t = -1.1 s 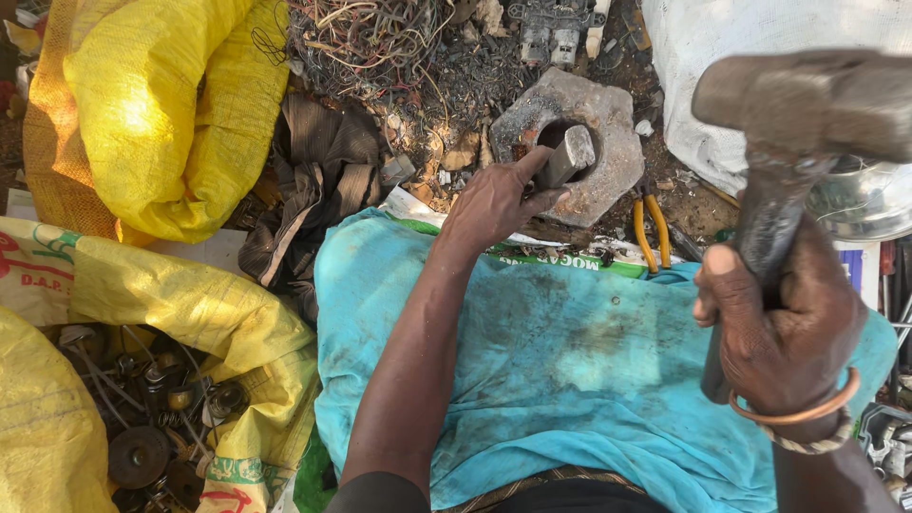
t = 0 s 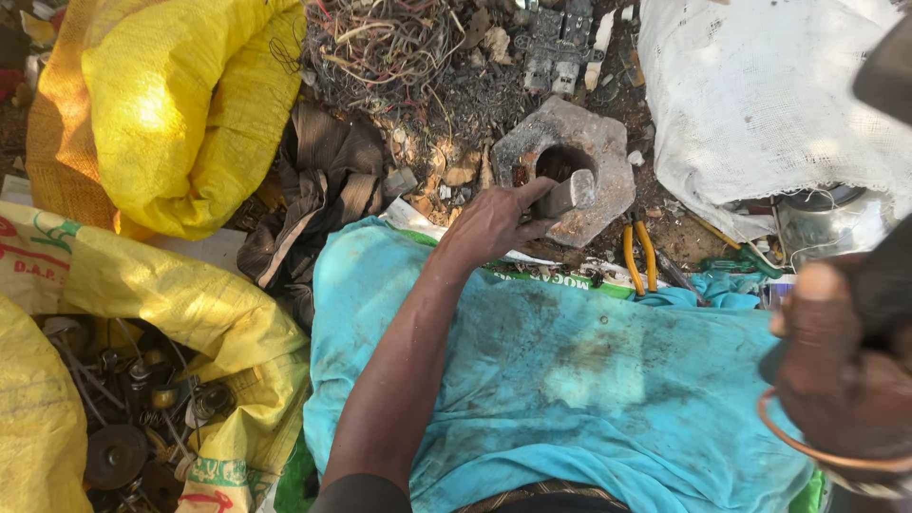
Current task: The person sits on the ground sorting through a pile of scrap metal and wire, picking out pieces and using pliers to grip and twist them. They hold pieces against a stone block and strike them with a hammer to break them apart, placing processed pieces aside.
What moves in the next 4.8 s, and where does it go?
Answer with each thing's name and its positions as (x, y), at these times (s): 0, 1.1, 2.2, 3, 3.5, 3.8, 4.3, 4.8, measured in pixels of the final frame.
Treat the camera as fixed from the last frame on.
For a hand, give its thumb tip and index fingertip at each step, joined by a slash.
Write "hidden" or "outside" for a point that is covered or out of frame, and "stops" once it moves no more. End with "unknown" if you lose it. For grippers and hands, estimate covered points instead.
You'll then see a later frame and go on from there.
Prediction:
steel-handled hammer: (886, 242) (713, 235) (819, 329) (739, 212) (596, 359) (576, 373) stops
flat steel chisel: (566, 195) (567, 186) (566, 184) (569, 182) (426, 112) (400, 130) (386, 130) (579, 196)
left hand: (551, 228)/(549, 186) (551, 223)/(548, 179) (552, 221)/(544, 181) (554, 220)/(547, 181) (464, 144)/(454, 139) (420, 141)/(417, 147) (402, 135)/(401, 145) (557, 229)/(550, 195)
right hand: (802, 299)/(814, 309) (680, 291)/(747, 227) (781, 297)/(830, 250) (718, 278)/(762, 200) (573, 348)/(570, 329) (618, 292)/(618, 288) (653, 265)/(655, 254) (638, 286)/(633, 287)

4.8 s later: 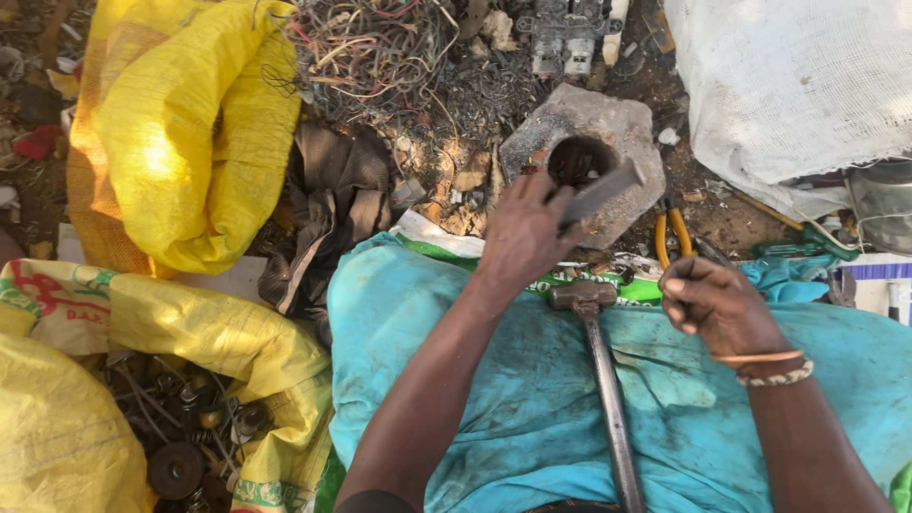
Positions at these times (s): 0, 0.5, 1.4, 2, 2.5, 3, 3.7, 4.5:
flat steel chisel: (598, 194) (582, 214) stops
small round metal piece: (671, 284) (649, 273) (641, 264) (649, 318) (662, 340) (654, 336) (671, 306) (608, 278)
small dark scrap fragment: hidden (408, 186) (123, 417) hidden hidden hidden hidden hidden
left hand: (579, 228)/(568, 191) (442, 190)/(439, 187) (135, 397)/(108, 387) (544, 321)/(549, 291) (649, 362)/(663, 328) (640, 353)/(650, 320) (635, 330)/(647, 287) (610, 285)/(611, 261)
right hand: (677, 282)/(672, 282) (651, 272)/(647, 274) (660, 260)/(647, 243) (663, 341)/(652, 313) (681, 354)/(671, 329) (664, 354)/(671, 327) (700, 328)/(705, 308) (589, 399)/(583, 386)

